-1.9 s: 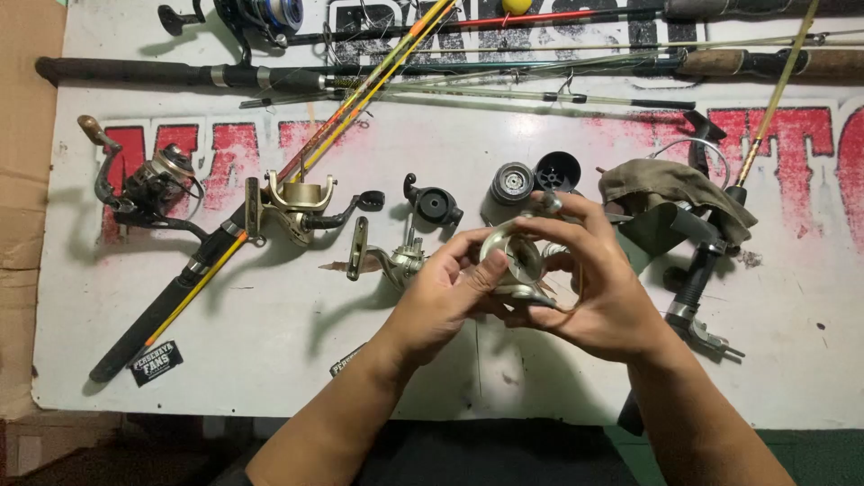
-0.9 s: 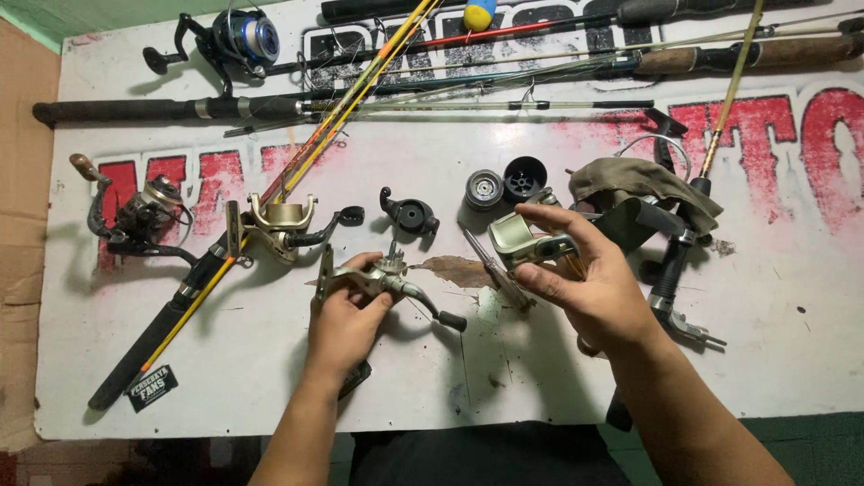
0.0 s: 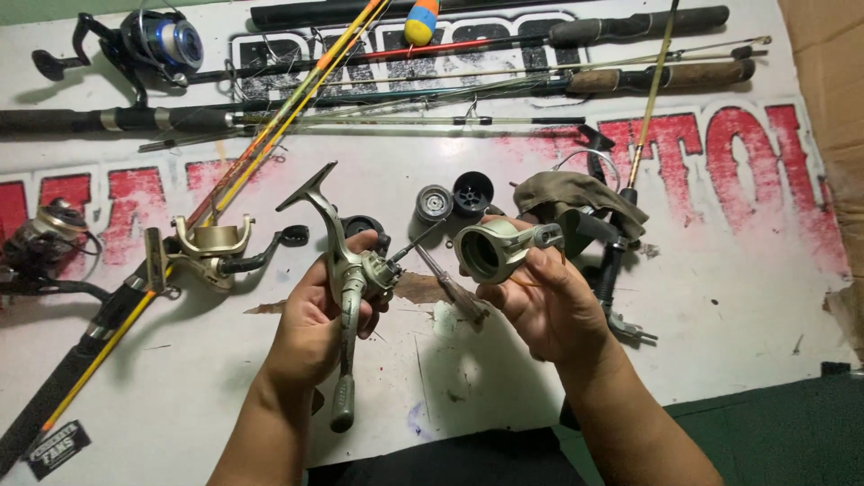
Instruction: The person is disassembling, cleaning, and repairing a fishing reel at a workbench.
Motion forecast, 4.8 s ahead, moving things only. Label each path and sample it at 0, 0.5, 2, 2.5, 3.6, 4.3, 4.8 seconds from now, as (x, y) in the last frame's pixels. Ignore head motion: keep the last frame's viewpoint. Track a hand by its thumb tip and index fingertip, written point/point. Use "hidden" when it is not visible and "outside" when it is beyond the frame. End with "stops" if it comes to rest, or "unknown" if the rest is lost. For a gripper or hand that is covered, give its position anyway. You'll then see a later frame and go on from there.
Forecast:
silver reel body with crank handle: (356, 277) (403, 224) (418, 241) (434, 208) (439, 219) (433, 222) (424, 220)
silver reel rotor with gold bail wire: (495, 251) (539, 223) (520, 218) (514, 213) (506, 228) (493, 217) (482, 217)
left hand: (374, 308)/(366, 237) (430, 244)/(423, 197) (452, 276)/(434, 199) (468, 235)/(460, 183) (461, 242)/(473, 204) (460, 250)/(462, 191) (433, 239)/(439, 199)
right hand: (534, 254)/(492, 216) (578, 235)/(539, 190) (559, 225)/(513, 187) (516, 242)/(519, 171) (503, 262)/(524, 187) (522, 229)/(515, 175) (480, 255)/(486, 190)

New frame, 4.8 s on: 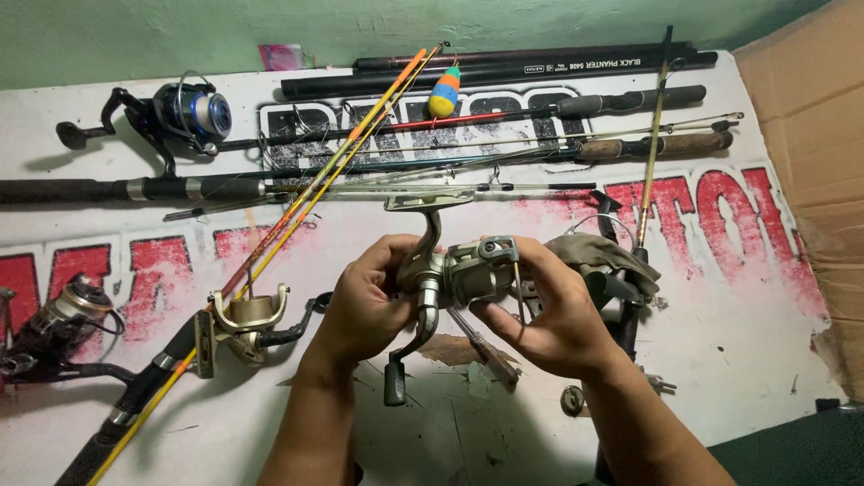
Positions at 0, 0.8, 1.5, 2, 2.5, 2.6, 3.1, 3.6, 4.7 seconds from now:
silver reel body with crank handle: (424, 275) (432, 277) (422, 275) (425, 271) (435, 286) (434, 286) (431, 276) (404, 297) (409, 300)
silver reel rotor with gold bail wire: (479, 271) (483, 269) (477, 269) (478, 271) (486, 280) (485, 281) (482, 278) (463, 293) (469, 293)
left hand: (431, 292)/(436, 253) (445, 293)/(450, 250) (438, 295)/(442, 243) (428, 295)/(438, 246) (438, 300)/(451, 264) (439, 302)/(450, 265) (430, 302)/(434, 252) (397, 315)/(398, 272) (412, 319)/(406, 279)
right hand: (478, 308)/(482, 247) (475, 301)/(484, 250) (471, 335)/(476, 250) (497, 314)/(479, 256) (487, 312)/(486, 264) (488, 313)/(491, 266) (485, 307)/(482, 268) (474, 327)/(469, 279) (483, 321)/(476, 271)

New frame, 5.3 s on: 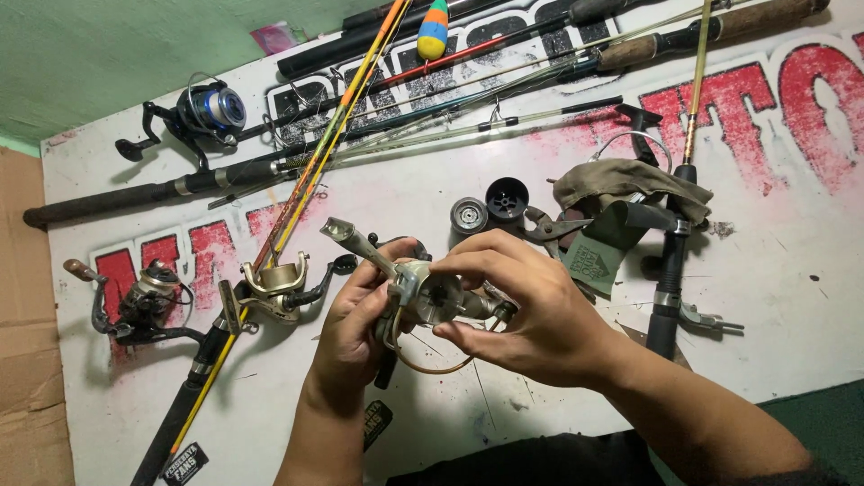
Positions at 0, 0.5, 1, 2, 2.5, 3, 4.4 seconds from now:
silver reel body with crank handle: (391, 281) (393, 287) (393, 287) (376, 288) (393, 293) (398, 313) (411, 314)
silver reel rotor with gold bail wire: (435, 297) (431, 304) (426, 308) (498, 268) (511, 269) (527, 292) (519, 275)
left hand: (387, 289)/(409, 242) (392, 291)/(419, 246) (391, 296)/(425, 253) (364, 289)/(378, 259) (391, 302)/(390, 295) (409, 329)/(410, 300) (429, 333)/(412, 296)
right hand: (444, 332)/(433, 272) (456, 342)/(432, 282) (449, 342)/(424, 297) (519, 319)/(515, 237) (529, 300)/(526, 248) (556, 315)/(521, 252) (554, 301)/(528, 245)

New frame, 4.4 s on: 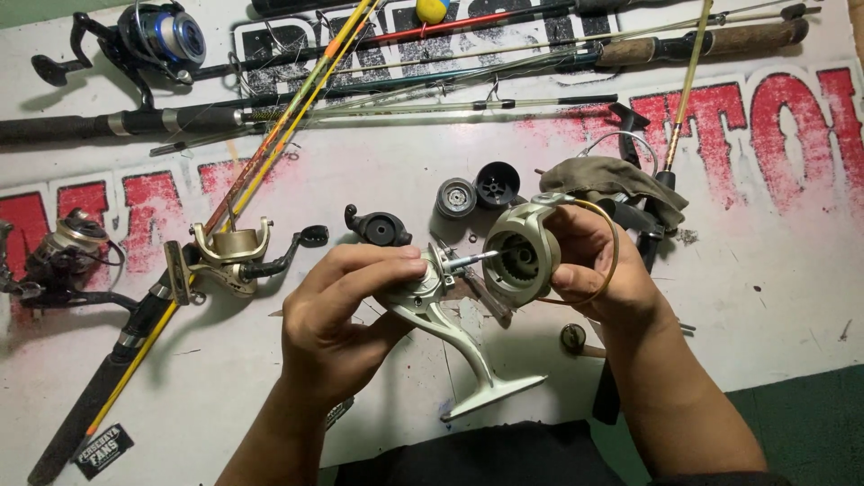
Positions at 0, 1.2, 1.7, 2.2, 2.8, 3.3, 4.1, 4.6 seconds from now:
silver reel body with crank handle: (414, 286) (418, 291) (385, 296) (380, 299) (370, 281) (368, 258) (387, 269) (410, 273)
silver reel rotor with gold bail wire: (525, 252) (489, 265) (431, 276) (436, 279) (429, 286) (415, 290) (430, 266) (454, 268)
left hand: (429, 307)/(419, 266) (431, 306)/(424, 283) (401, 286)/(373, 266) (408, 301)/(370, 269) (382, 295)/(377, 256) (368, 267)/(402, 251) (381, 254)/(406, 239) (403, 287)/(407, 262)
right hand: (559, 282)/(537, 222) (512, 309)/(498, 241) (449, 315)/(458, 251) (445, 316)/(457, 251) (447, 323)/(428, 263) (440, 330)/(414, 274) (445, 295)/(446, 242) (476, 304)/(460, 253)

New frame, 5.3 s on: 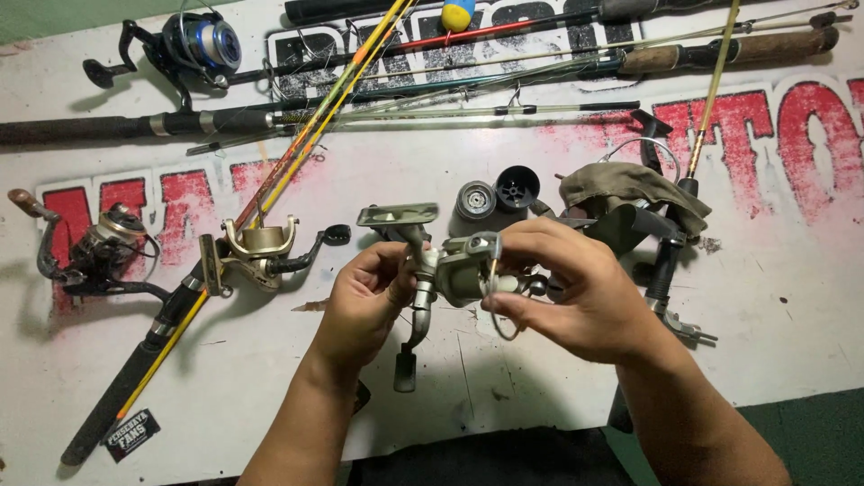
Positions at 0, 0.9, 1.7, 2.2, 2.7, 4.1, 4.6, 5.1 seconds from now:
silver reel body with crank handle: (421, 267) (394, 269) (384, 278) (385, 277) (395, 268) (384, 270) stops
silver reel rotor with gold bail wire: (468, 270) (443, 284) (437, 279) (429, 282) (430, 290) (434, 283) (435, 278) (427, 283)
left hand: (422, 268)/(424, 250) (400, 282)/(409, 242) (407, 280)/(400, 243) (403, 284)/(400, 249) (406, 277)/(423, 250) (397, 278)/(405, 241) (399, 277)/(400, 241) (391, 270)/(407, 233)
right hand: (482, 299)/(479, 251) (457, 319)/(454, 259) (440, 313)/(452, 253) (444, 312)/(434, 261) (455, 318)/(422, 273) (441, 318)/(446, 259) (440, 311)/(458, 260) (470, 321)/(447, 268)

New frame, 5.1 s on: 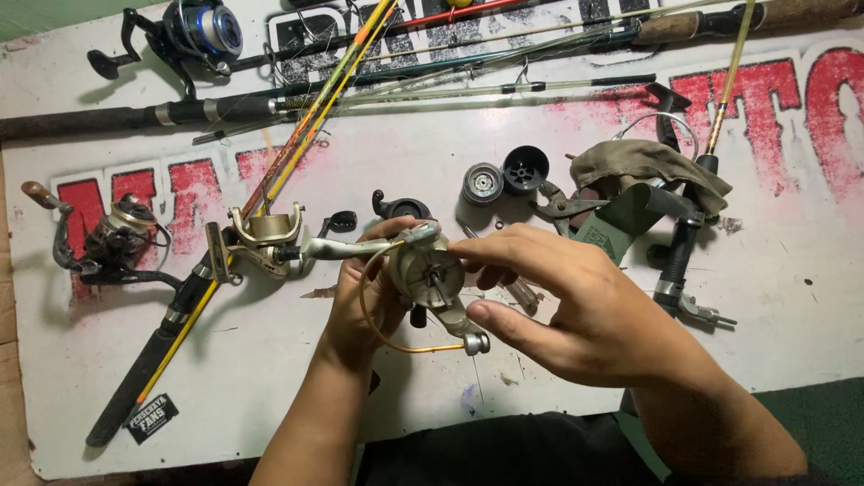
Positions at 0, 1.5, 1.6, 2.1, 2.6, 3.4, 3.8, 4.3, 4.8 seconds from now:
silver reel body with crank handle: (386, 257) (398, 252) (402, 253) (403, 255) (390, 251) (383, 268) stops
silver reel rotor with gold bail wire: (429, 274) (444, 256) (450, 259) (449, 261) (437, 258) (436, 282) (440, 290) stops
left hand: (395, 260)/(411, 221) (415, 269)/(421, 216) (413, 268)/(421, 221) (415, 271)/(418, 226) (399, 268)/(406, 224) (414, 285)/(417, 235) (413, 285)/(413, 238) (399, 288)/(409, 242) (404, 281)/(410, 242)
right hand: (474, 312)/(450, 258) (475, 278)/(467, 225) (481, 285)/(464, 230) (473, 291)/(453, 229) (467, 289)/(451, 222) (434, 316)/(443, 247) (436, 317)/(442, 257) (436, 320)/(440, 267) (440, 311)/(439, 260)

